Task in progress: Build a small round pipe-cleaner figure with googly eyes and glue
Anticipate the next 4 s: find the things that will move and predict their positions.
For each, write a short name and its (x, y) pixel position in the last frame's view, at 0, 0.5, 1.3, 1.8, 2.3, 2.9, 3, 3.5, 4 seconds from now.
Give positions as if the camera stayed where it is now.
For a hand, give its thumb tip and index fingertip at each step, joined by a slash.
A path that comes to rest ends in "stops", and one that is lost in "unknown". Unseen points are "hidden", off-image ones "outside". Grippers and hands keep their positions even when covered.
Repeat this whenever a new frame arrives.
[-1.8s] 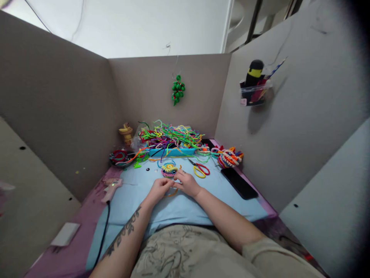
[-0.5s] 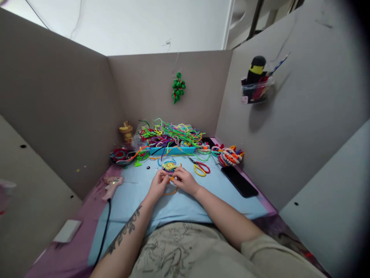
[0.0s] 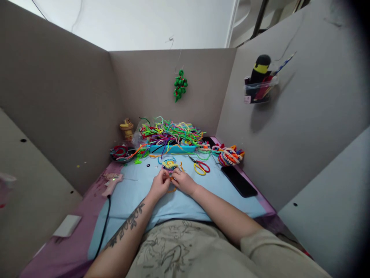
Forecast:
red and yellow scissors: (199, 165) (199, 165) (197, 164) (199, 161) (196, 164) (181, 180) stops
long orange pipe cleaner: (174, 188) (179, 183) (183, 180) (183, 181) (183, 180) (174, 186) stops
left hand: (169, 180)/(168, 178) (169, 176)/(170, 176) (160, 173)/(161, 175) (160, 174)/(161, 175) (161, 172)/(162, 174) (166, 173)/(167, 172) stops
right hand: (171, 179)/(170, 180) (178, 171)/(177, 166) (198, 166)/(200, 165) (194, 161)/(196, 161) (191, 163)/(195, 162) (175, 185)/(179, 180) (176, 183)/(180, 179) stops

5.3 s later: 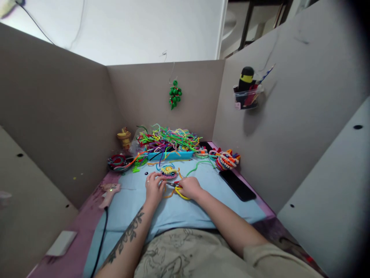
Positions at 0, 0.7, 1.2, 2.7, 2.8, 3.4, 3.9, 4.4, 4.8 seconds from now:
red and yellow scissors: (178, 188) (192, 171) (195, 172) stops
short orange pipe cleaner piece: hidden (163, 178) (165, 180) (171, 181) stops
left hand: (165, 181)/(166, 180) (165, 179)/(162, 175) (167, 183)/(166, 180) (168, 183)/(170, 182) stops
right hand: (175, 192)/(181, 188) (195, 172)/(196, 172) (180, 178)/(180, 178) (173, 182)/(172, 184) stops

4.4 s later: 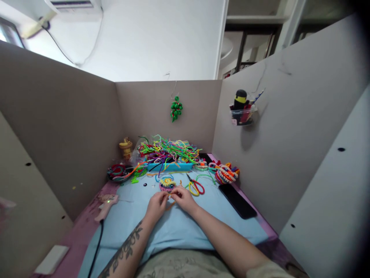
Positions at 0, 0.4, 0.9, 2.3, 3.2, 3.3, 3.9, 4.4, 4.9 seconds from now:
short orange pipe cleaner piece: (169, 194) (170, 195) (171, 194) (170, 194) (172, 177) (172, 178) (169, 184) stops
left hand: (167, 196)/(169, 196) (168, 198)/(171, 197) (169, 198)/(172, 200) (168, 197)/(171, 197) (172, 181)/(174, 184) (172, 181)/(174, 184) (167, 186)/(169, 185) (172, 188)/(171, 191) (169, 185)/(169, 190)
right hand: (171, 195)/(171, 195) (172, 195)/(170, 196) (173, 195)/(172, 197) (172, 196)/(170, 197) (172, 179)/(174, 179) (173, 179)/(174, 180) (173, 184)/(173, 187) (174, 184)/(171, 184) (171, 187)/(167, 187)

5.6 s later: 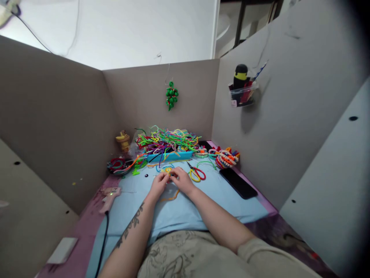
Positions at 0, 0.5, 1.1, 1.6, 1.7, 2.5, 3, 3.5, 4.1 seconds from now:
right hand: (171, 176)/(169, 176) (170, 178)/(167, 176) (168, 180)/(169, 182) (172, 182)/(171, 184) (172, 181)/(171, 184) (174, 179)/(172, 180) (175, 176)/(172, 177) (174, 177)/(170, 178) (171, 179)/(170, 179)

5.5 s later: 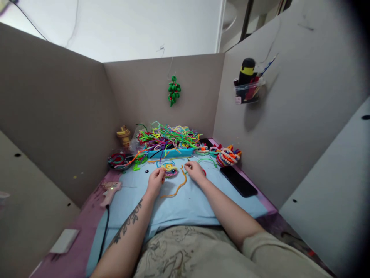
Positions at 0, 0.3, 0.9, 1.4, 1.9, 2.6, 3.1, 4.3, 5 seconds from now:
long orange pipe cleaner: (180, 186) (180, 189) (186, 199) (186, 202) (185, 201) (186, 203) (184, 203) (185, 194) (181, 197)
left hand: (164, 169)/(166, 172) (166, 169)/(168, 173) (170, 172)/(171, 170) (173, 175)/(172, 172) (172, 174)/(170, 172) (174, 177)/(174, 177) (174, 177)/(175, 176) (174, 171)/(171, 169) (174, 174)/(171, 167)
right hand: (186, 166)/(185, 166) (182, 169)/(181, 169) (175, 174)/(174, 175) (175, 175)/(173, 175) (174, 175)/(174, 176) (176, 179)/(175, 178) (176, 175)/(176, 176) (177, 172)/(179, 174) (175, 174)/(176, 174)

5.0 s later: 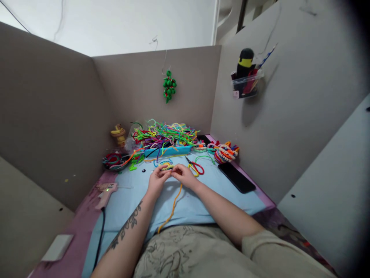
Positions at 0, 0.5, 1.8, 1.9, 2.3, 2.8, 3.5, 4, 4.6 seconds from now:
left hand: (170, 173)/(167, 167) (170, 174)/(168, 169) (171, 176)/(169, 173) (171, 175)/(169, 172) (171, 177)/(170, 176) (171, 179)/(168, 176) (169, 173)/(168, 173) (169, 175)/(171, 172) (169, 176)/(171, 173)

